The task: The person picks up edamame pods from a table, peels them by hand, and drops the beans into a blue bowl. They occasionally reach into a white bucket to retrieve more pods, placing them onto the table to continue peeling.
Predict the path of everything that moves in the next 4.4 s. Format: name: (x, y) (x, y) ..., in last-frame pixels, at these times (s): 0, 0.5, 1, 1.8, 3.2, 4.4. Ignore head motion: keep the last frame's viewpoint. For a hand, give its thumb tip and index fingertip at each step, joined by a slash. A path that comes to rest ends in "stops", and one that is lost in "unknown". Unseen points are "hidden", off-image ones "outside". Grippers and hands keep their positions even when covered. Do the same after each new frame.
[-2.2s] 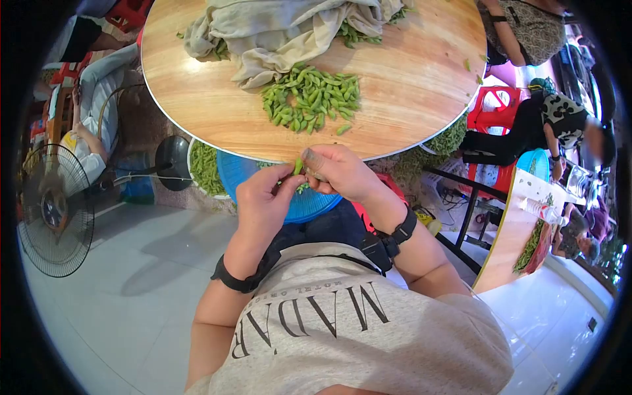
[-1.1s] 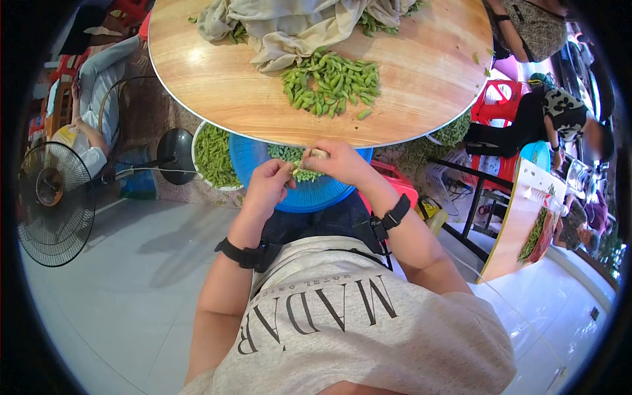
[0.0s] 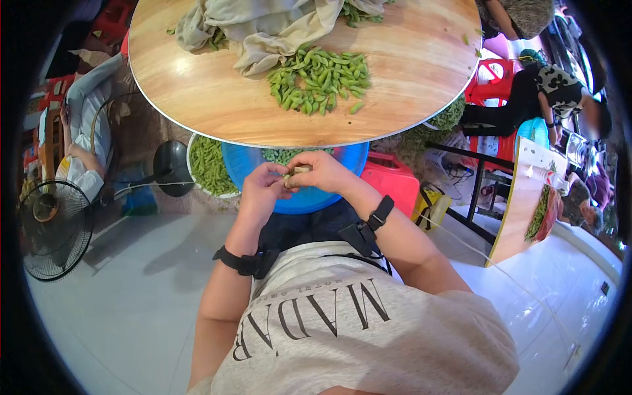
green edamame pod: (287, 180) (293, 177) (304, 180) (302, 172) (227, 175) hidden
green edamame pod: (357, 107) (357, 107) (357, 107) (357, 107) (349, 110) (280, 192)
left hand: (285, 180)/(285, 170) (294, 182)/(294, 171) (299, 180)/(300, 172) (299, 174)/(299, 174) (221, 183)/(221, 178) (278, 204)/(272, 196)
right hand: (290, 185)/(289, 177) (299, 180)/(296, 175) (305, 176)/(307, 175) (306, 171)/(306, 170) (348, 114)/(347, 107) (280, 179)/(289, 204)

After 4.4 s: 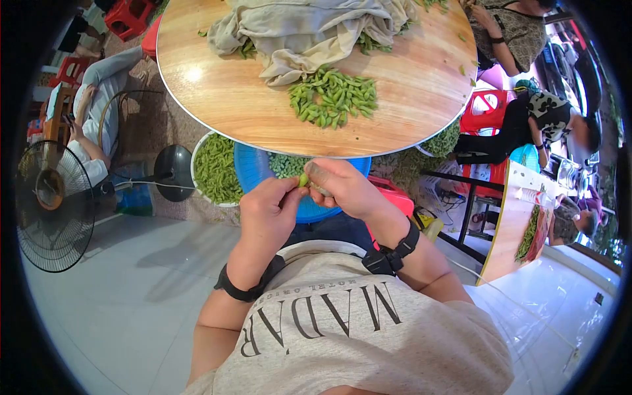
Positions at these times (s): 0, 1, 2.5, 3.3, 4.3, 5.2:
green edamame pod: (304, 180) (307, 173) (266, 178) hidden hidden hidden
green edamame pod: hidden hidden hidden (332, 148) (314, 188) (304, 191)
left hand: (302, 190)/(297, 183) (295, 170)/(301, 173) (266, 182)/(268, 178) (326, 151)/(328, 137) (314, 198)/(306, 192) (298, 185)/(301, 188)
right hand: (309, 165)/(312, 190) (311, 175)/(314, 181) (325, 170)/(325, 167) (337, 142)/(335, 152) (316, 176)/(322, 197) (311, 189)/(314, 183)

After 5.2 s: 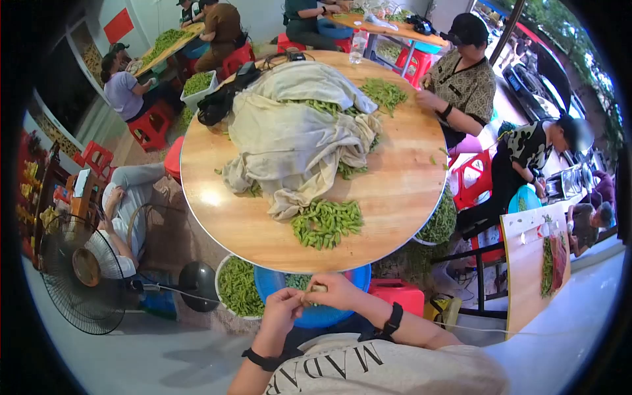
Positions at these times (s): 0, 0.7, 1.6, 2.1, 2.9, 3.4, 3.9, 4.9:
green edamame pod: hidden hidden (329, 241) (320, 256) (307, 271) (305, 270) (303, 271) (305, 292)
left hand: (300, 293)/(303, 295) (257, 297)/(244, 287) (326, 252)/(323, 245) (320, 264)/(316, 260) (307, 278)/(304, 274) (304, 273)/(305, 271) (297, 271)/(302, 275) (301, 288)/(304, 294)
right hand: (308, 295)/(311, 291) (322, 234)/(327, 232) (338, 227)/(336, 235) (325, 245)/(329, 264) (311, 261)/(314, 278) (308, 264)/(311, 275) (306, 270)/(308, 277) (309, 288)/(306, 281)

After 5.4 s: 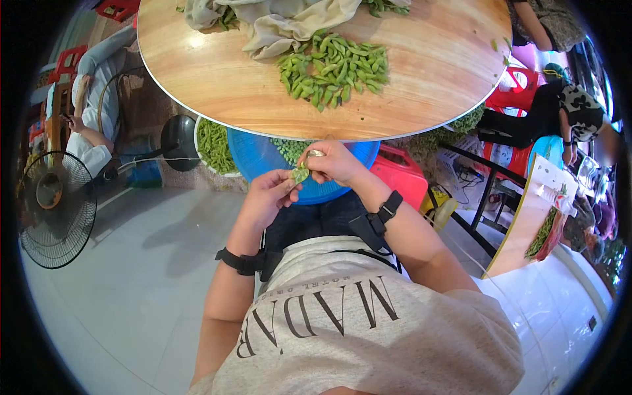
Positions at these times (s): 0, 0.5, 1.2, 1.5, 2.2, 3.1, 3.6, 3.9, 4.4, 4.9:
green edamame pod: (300, 175) (297, 163) (292, 159) (286, 165) (221, 157) hidden hidden hidden hidden hidden
green edamame pod: hidden hidden hidden hidden (313, 99) (316, 154) (318, 174) (308, 183) (298, 181) (292, 171)
left hand: (290, 177)/(295, 179) (289, 170)/(291, 168) (285, 166)/(288, 166) (277, 170)/(282, 173) (225, 161)/(219, 151) (314, 168)/(312, 159) (317, 184)/(309, 177) (295, 184)/(299, 185) (285, 182)/(288, 186) (285, 166)/(288, 174)
right hand: (307, 165)/(301, 164) (311, 166)/(310, 169) (300, 171)/(299, 171) (285, 173)/(294, 178) (321, 104)/(321, 103) (337, 134)/(328, 162) (321, 161)/(324, 184) (313, 175)/(316, 193) (297, 196)/(297, 183) (297, 175)/(295, 170)

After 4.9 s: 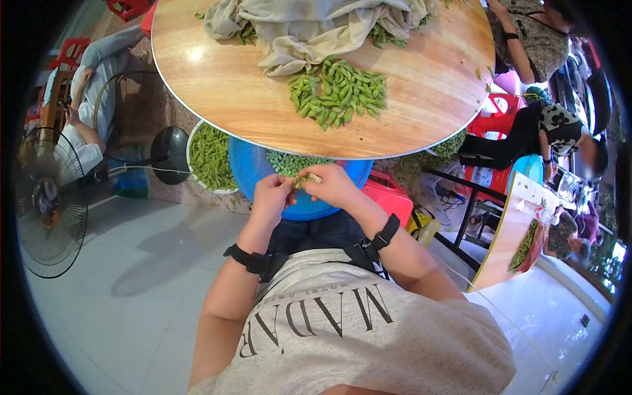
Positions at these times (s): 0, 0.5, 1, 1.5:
green edamame pod: (298, 182) (264, 179) hidden hidden
green edamame pod: hidden hidden (323, 104) (301, 189)
left hand: (292, 177)/(294, 184) (264, 176)/(261, 179) (209, 169)/(203, 160) (304, 194)/(307, 185)
right hand: (304, 185)/(301, 181) (314, 149)/(320, 147) (318, 111)/(325, 107) (309, 191)/(310, 186)

